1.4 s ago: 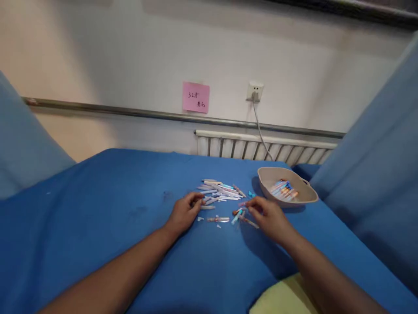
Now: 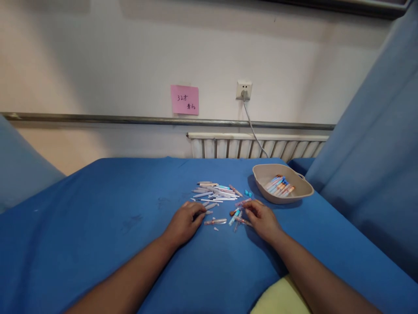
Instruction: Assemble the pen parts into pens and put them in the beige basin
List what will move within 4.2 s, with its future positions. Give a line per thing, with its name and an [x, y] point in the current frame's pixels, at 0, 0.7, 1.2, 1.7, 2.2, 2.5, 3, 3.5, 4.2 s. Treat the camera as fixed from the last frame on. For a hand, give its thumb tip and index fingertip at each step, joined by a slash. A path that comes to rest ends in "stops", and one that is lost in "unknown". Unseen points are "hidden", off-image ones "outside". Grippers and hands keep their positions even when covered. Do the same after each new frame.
white pen refill: [213, 201] [212, 201] [211, 200] [241, 213] [246, 206] [252, 201] [255, 201] [250, 203] [250, 204]
grey pen grip section: [205, 213] [205, 213] [205, 213] [205, 213] [205, 213] [205, 213] [205, 213] [207, 214] [220, 213]
orange patterned pen barrel: [244, 222] [239, 233] [244, 230] stops
left hand: [205, 214]/[209, 214] [199, 204]/[204, 199] [203, 200]/[205, 201] [227, 219]/[230, 221] [216, 223]/[217, 224] [216, 219]/[215, 221] [199, 197]/[200, 196] [202, 216]/[203, 216] [220, 217]/[221, 219]
right hand: [248, 210]/[241, 208] [240, 218]/[232, 217] [246, 205]/[241, 204] [240, 211]/[237, 215] [246, 203]/[245, 208] [252, 198]/[251, 202] [256, 197]/[255, 202] [253, 198]/[250, 204] [254, 199]/[253, 205]

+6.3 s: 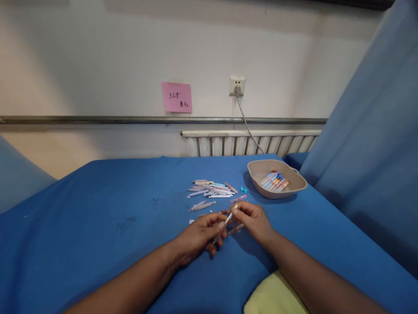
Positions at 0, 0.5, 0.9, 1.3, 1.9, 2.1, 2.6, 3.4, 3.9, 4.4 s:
white pen refill: [229, 218] [218, 221] [217, 222] [218, 224] [216, 236] [216, 236] [217, 236] hidden hidden hidden
grey pen grip section: [221, 229] [210, 231] [207, 228] [207, 229] [206, 239] [206, 238] [208, 241] [210, 237] [214, 241] [216, 237]
orange patterned pen barrel: [236, 229] [238, 229] [236, 218] [240, 214] [233, 229] [232, 229] [232, 229] [231, 223] [234, 230] [232, 230]
left hand: [229, 224]/[231, 226] [217, 230]/[220, 231] [212, 229]/[215, 234] [211, 231]/[217, 235] [216, 240]/[221, 239] [216, 240]/[221, 240] [218, 241]/[222, 240] [220, 238]/[219, 237] [222, 245]/[220, 243] [219, 241]/[217, 247]
right hand: [233, 210]/[231, 218] [239, 221]/[240, 218] [237, 222]/[239, 222] [238, 217]/[238, 218] [230, 232]/[227, 233] [229, 232]/[226, 233] [230, 231]/[227, 233] [226, 230]/[227, 225] [223, 234]/[228, 236] [224, 232]/[228, 236]

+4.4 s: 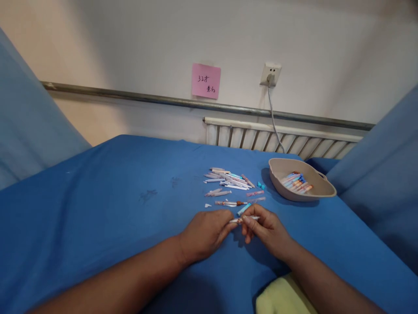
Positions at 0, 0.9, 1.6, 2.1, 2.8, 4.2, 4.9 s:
grey pen grip section: [233, 222] [228, 221] [233, 220] [233, 219] [220, 237] [233, 215] [238, 220]
orange patterned pen barrel: [250, 218] [249, 218] [250, 214] [250, 212] [246, 215] [252, 204] [250, 209]
left hand: [236, 226]/[232, 231] [236, 225]/[233, 224] [235, 217]/[233, 231] [238, 214]/[234, 227] [241, 219]/[239, 232] [229, 213]/[242, 224] [233, 216]/[238, 234]
right hand: [244, 218]/[245, 223] [244, 219]/[244, 219] [244, 219]/[244, 214] [245, 215]/[245, 215] [246, 211]/[249, 218] [260, 198]/[258, 205] [252, 204]/[250, 211]

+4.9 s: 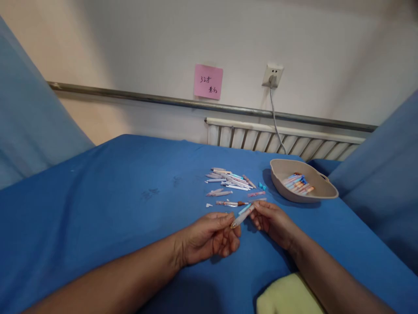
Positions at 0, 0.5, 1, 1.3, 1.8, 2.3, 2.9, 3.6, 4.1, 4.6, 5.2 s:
grey pen grip section: [239, 220] [242, 216] [250, 202] [290, 176] hidden hidden hidden hidden hidden hidden hidden
orange patterned pen barrel: [251, 208] [254, 204] [273, 184] [312, 163] hidden hidden hidden hidden hidden hidden hidden
white pen refill: hidden hidden hidden hidden hidden hidden [238, 185] [243, 184] [244, 188] [247, 190] [247, 190]
left hand: [235, 216]/[239, 233] [237, 221]/[238, 232] [240, 218]/[240, 222] [240, 216]/[238, 218] [221, 196]/[220, 196] [212, 186]/[210, 186] [227, 204]/[231, 203] [229, 187]/[231, 186] [228, 190]/[229, 191] [229, 190]/[231, 192] [236, 195]/[239, 192]
right hand: [253, 204]/[251, 211] [258, 199]/[256, 204] [268, 188]/[265, 196] [294, 167]/[298, 173] unknown

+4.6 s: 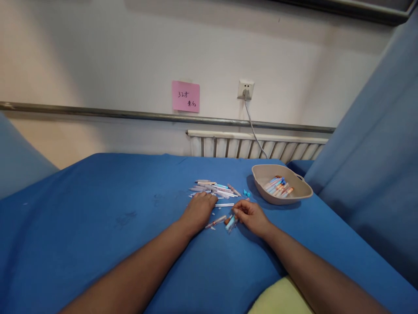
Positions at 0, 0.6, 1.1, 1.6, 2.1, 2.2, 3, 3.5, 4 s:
white pen refill: hidden [228, 206] [237, 206] [235, 203] [236, 202] [237, 202] [229, 212] [218, 199] [220, 206]
grey pen grip section: hidden hidden [206, 209] [216, 209] [218, 209] [220, 209] hidden hidden [210, 216]
pale patterned pen barrel: hidden hidden [235, 223] [235, 223] [235, 223] [235, 223] [233, 226] [231, 228] [236, 215]
left hand: [215, 204]/[217, 206] [221, 209]/[224, 206] [206, 197]/[206, 198] [217, 209]/[215, 209] [219, 209]/[217, 211] [220, 210]/[218, 213] [231, 212]/[230, 219] [221, 202]/[219, 206] [222, 204]/[223, 208]
right hand: [233, 210]/[233, 213] [239, 202]/[236, 204] [247, 194]/[244, 202] [247, 193]/[244, 200] [249, 192]/[245, 199] [248, 193]/[244, 199] [234, 208]/[226, 206] [236, 228]/[233, 224] [236, 218]/[236, 217]

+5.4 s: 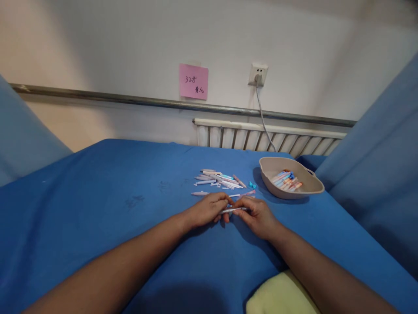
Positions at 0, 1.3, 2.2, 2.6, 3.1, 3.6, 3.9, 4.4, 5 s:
grey pen grip section: [223, 212] [227, 213] [229, 204] [228, 204] [223, 201] [222, 197] [222, 198] [233, 197] [237, 202]
pale patterned pen barrel: [240, 208] [233, 214] [235, 207] [235, 207] [237, 205] [240, 204] [238, 203] [250, 190] [253, 188]
left hand: [230, 204]/[236, 208] [224, 221]/[239, 192] [234, 200]/[229, 203] [233, 202]/[227, 207] [234, 204]/[228, 205] [233, 199]/[226, 201] [234, 201]/[228, 201] [237, 203]/[228, 199] [239, 209]/[238, 205]
right hand: [235, 212]/[232, 212] [234, 216]/[233, 218] [237, 207]/[237, 212] [237, 208]/[238, 213] [237, 208]/[240, 211] [238, 207]/[238, 209] [237, 206]/[239, 209] [243, 194]/[241, 195] [240, 197]/[241, 198]

